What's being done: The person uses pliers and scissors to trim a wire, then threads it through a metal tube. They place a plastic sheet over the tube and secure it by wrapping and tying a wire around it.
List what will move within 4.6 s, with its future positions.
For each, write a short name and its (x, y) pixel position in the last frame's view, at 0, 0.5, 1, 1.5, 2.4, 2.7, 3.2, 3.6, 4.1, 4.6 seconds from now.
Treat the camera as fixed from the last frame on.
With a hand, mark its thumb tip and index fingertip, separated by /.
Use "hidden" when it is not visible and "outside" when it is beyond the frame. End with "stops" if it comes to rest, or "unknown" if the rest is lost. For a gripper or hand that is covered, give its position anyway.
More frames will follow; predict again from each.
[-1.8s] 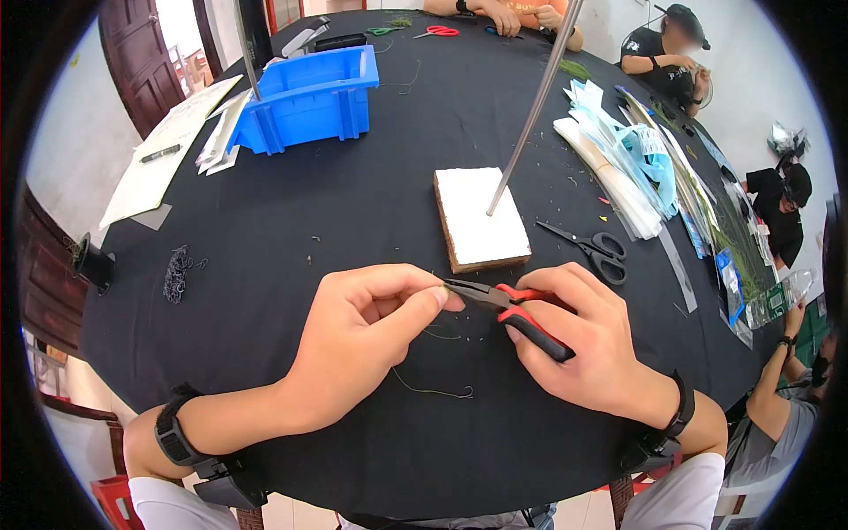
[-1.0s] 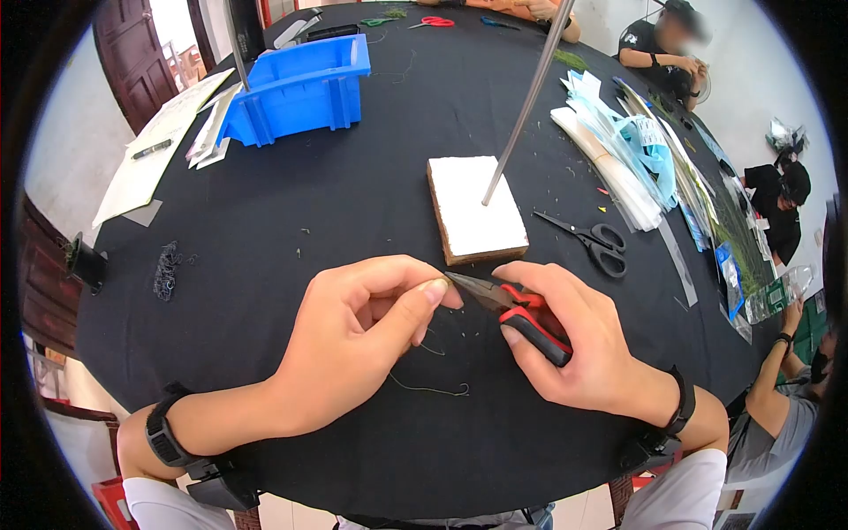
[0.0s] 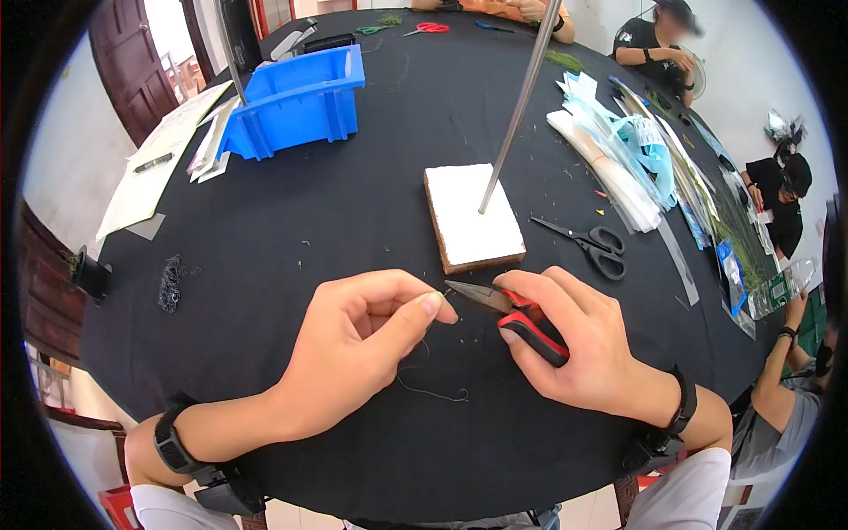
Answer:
red-handled pliers: (513, 309) (517, 306) (515, 308) (509, 311) (509, 314) (512, 316) (516, 315) (515, 315) (536, 280) (503, 322)
thin green wire with hooks: (443, 294) (448, 291) (450, 293) (441, 291) (444, 299) (447, 303) (450, 307) (450, 307) (460, 314) (488, 357)
left hand: (435, 297)/(439, 323) (432, 294)/(448, 319) (439, 298)/(454, 322) (434, 296)/(443, 318) (433, 308)/(442, 320) (428, 315)/(438, 319) (431, 325)/(441, 320) (430, 319)/(442, 318) (443, 317)/(453, 328) (477, 349)/(485, 365)
right hand: (511, 335)/(509, 283) (512, 333)/(511, 283) (510, 335)/(510, 284) (505, 339)/(509, 289) (513, 341)/(509, 292) (523, 342)/(515, 296) (523, 345)/(517, 304) (531, 334)/(519, 302) (522, 313)/(540, 259) (501, 376)/(494, 353)

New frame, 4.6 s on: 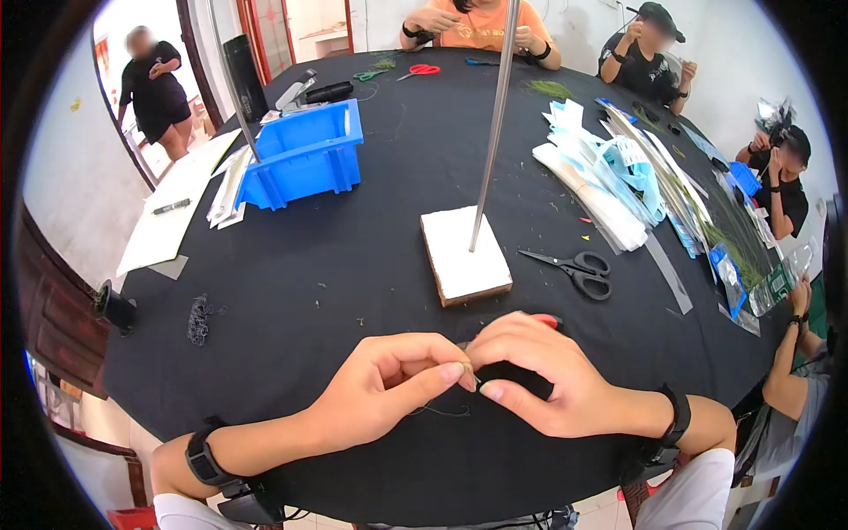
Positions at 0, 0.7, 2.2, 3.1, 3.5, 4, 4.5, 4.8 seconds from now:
black scissors: (574, 268) (574, 268) (574, 268) (524, 307) (512, 338) (513, 353) (502, 369) (500, 370)
thin green wire with hooks: (472, 372) (471, 376) (465, 372) (442, 335) (435, 327) (437, 333) stops
left hand: (460, 366)/(470, 380) (455, 376)/(460, 379) (453, 376)/(449, 370) (433, 339)/(435, 338) (428, 332)/(430, 332) (426, 338)/(432, 336) stops
right hand: (484, 389)/(476, 369) (487, 381)/(485, 377) (508, 352)/(509, 346) (551, 339)/(546, 318) (534, 382)/(535, 358) (525, 407)/(535, 374) (514, 422)/(518, 389) (514, 420)/(520, 391)

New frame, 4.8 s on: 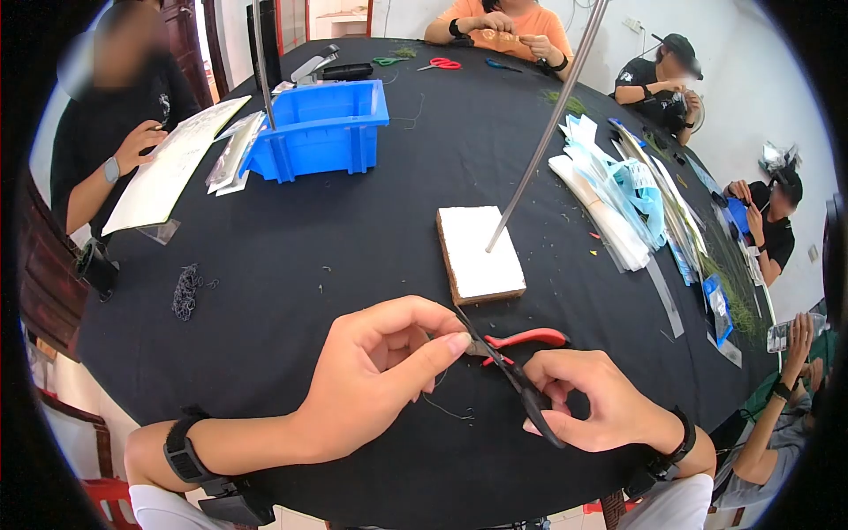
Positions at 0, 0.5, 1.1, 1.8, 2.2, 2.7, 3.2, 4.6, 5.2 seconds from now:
black scissors: (513, 375) (510, 373) (508, 373) (506, 373) (526, 359) (523, 377) (513, 377) (529, 374) (588, 291)
left hand: (459, 341)/(461, 339) (458, 340)/(461, 339) (457, 338)/(459, 338) (452, 333)/(455, 333) (451, 331)/(453, 331) stops
right hand: (527, 427)/(532, 398) (523, 421)/(526, 399) (521, 418)/(524, 398) (522, 415)/(526, 399) (529, 411)/(545, 391) (525, 427)/(532, 401) (522, 421)/(526, 400) (534, 421)/(538, 418) (601, 312)/(613, 288)

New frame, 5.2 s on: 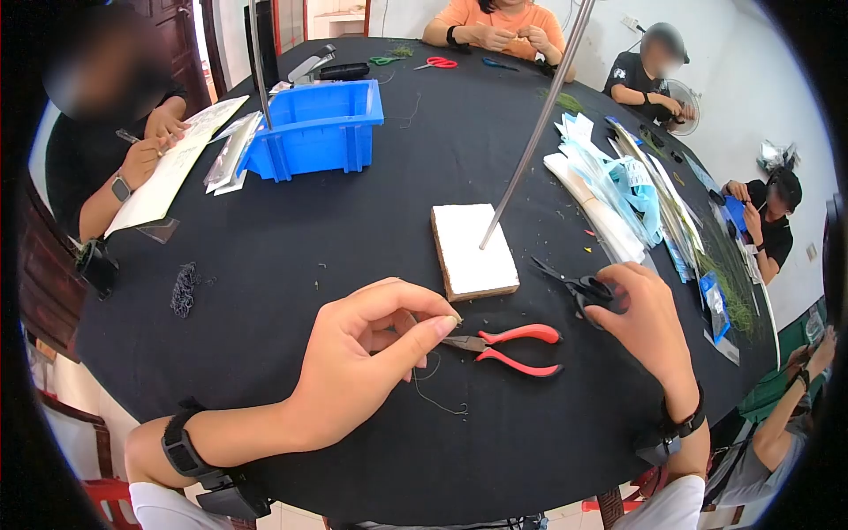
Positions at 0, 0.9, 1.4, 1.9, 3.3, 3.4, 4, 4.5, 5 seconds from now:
black scissors: (582, 288) (597, 297) stops
thin green wire with hooks: (456, 318) (465, 331) (530, 308) (501, 332) (567, 171) (569, 159) (566, 175) (529, 220) (534, 233)
left hand: (443, 321)/(449, 320) (447, 330)/(451, 328) (394, 288)/(397, 233) (476, 340)/(488, 324) (499, 314)/(496, 310) (504, 316)/(504, 314) (507, 335)/(516, 330) (506, 346)/(509, 338) (512, 356)/(521, 346)
right hand: (594, 309)/(607, 285) (480, 340)/(484, 330) (538, 314)/(540, 308) (526, 342)/(527, 322) (628, 46)/(613, 46) (625, 13)/(608, 13) (622, 31)/(609, 16) (521, 353)/(518, 349) (551, 330)/(539, 332)

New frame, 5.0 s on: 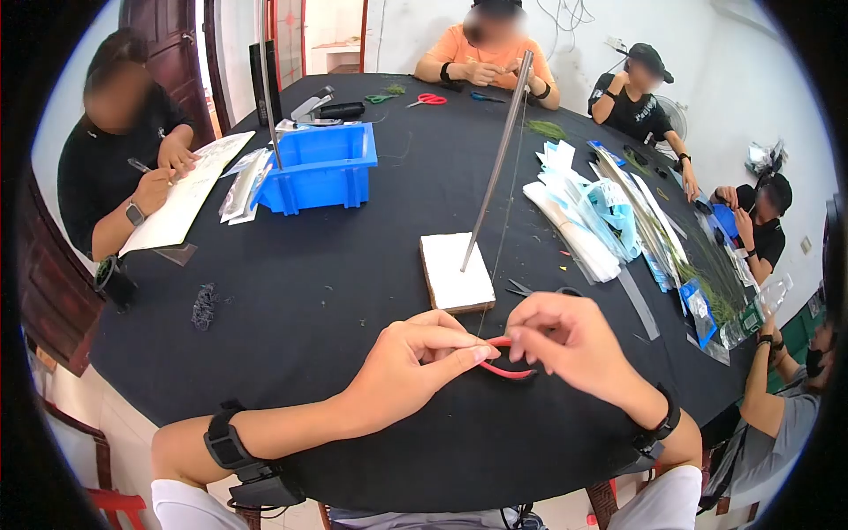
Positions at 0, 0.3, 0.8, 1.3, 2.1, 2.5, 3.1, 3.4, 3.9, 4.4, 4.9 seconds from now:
thin green wire with hooks: (498, 254) (492, 272) (489, 270) (491, 263) (486, 259) (489, 259) (486, 256) (491, 227) (472, 265) (493, 282) (508, 219)
left hand: (482, 354)/(492, 347) (481, 353)/(491, 344) (475, 338)/(488, 344) (475, 337)/(487, 342) (476, 340)/(477, 334) (478, 348)/(478, 343) (475, 339)/(478, 343) (468, 327)/(478, 329) (467, 318)/(475, 319) (486, 296)/(490, 302) (495, 299)/(495, 301)
right hand: (517, 333)/(508, 336) (539, 275)/(524, 275) (539, 266)/(526, 264) (550, 257)/(540, 250) (492, 346)/(495, 306) (486, 358)/(487, 321) (489, 346)/(476, 358) (516, 312)/(502, 320) (517, 314)/(506, 317) (512, 295)/(505, 296) (528, 143)/(522, 144)

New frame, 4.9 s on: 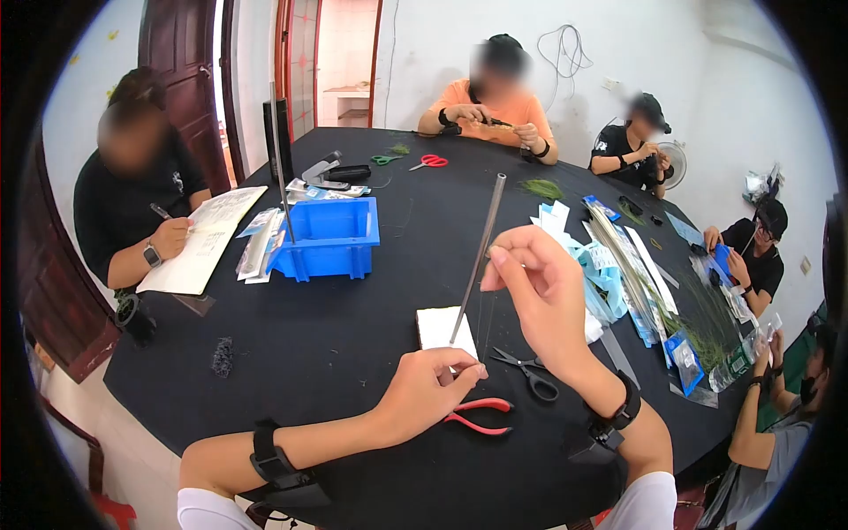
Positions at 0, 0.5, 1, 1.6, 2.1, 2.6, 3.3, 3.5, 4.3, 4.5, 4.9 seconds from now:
thin green wire with hooks: (484, 311) (494, 295) (500, 272) (500, 260) (498, 270) (485, 272) (485, 269) (478, 263) stops
clear plastic sleeve: hidden hidden hidden hidden hidden hidden hidden hidden (360, 220) (358, 224) (430, 263)
left hand: (474, 372)/(475, 372) (480, 360)/(479, 351) (485, 353)/(481, 347) (489, 347)/(482, 346) (486, 342)/(474, 339) (478, 336)/(462, 332) (386, 243)/(371, 222) (377, 235)/(365, 224) (363, 216)/(360, 215) (368, 215)/(364, 211) (406, 229)/(396, 234)
right hand: (498, 254)/(494, 254) (513, 235)/(510, 233) (517, 193)/(515, 192) (511, 179)/(511, 178) (504, 209)/(506, 200) (488, 300)/(481, 306) (483, 315)/(477, 321) (483, 316)/(475, 318) (478, 322)/(470, 325) (479, 322)/(473, 326) (480, 330)/(460, 317)

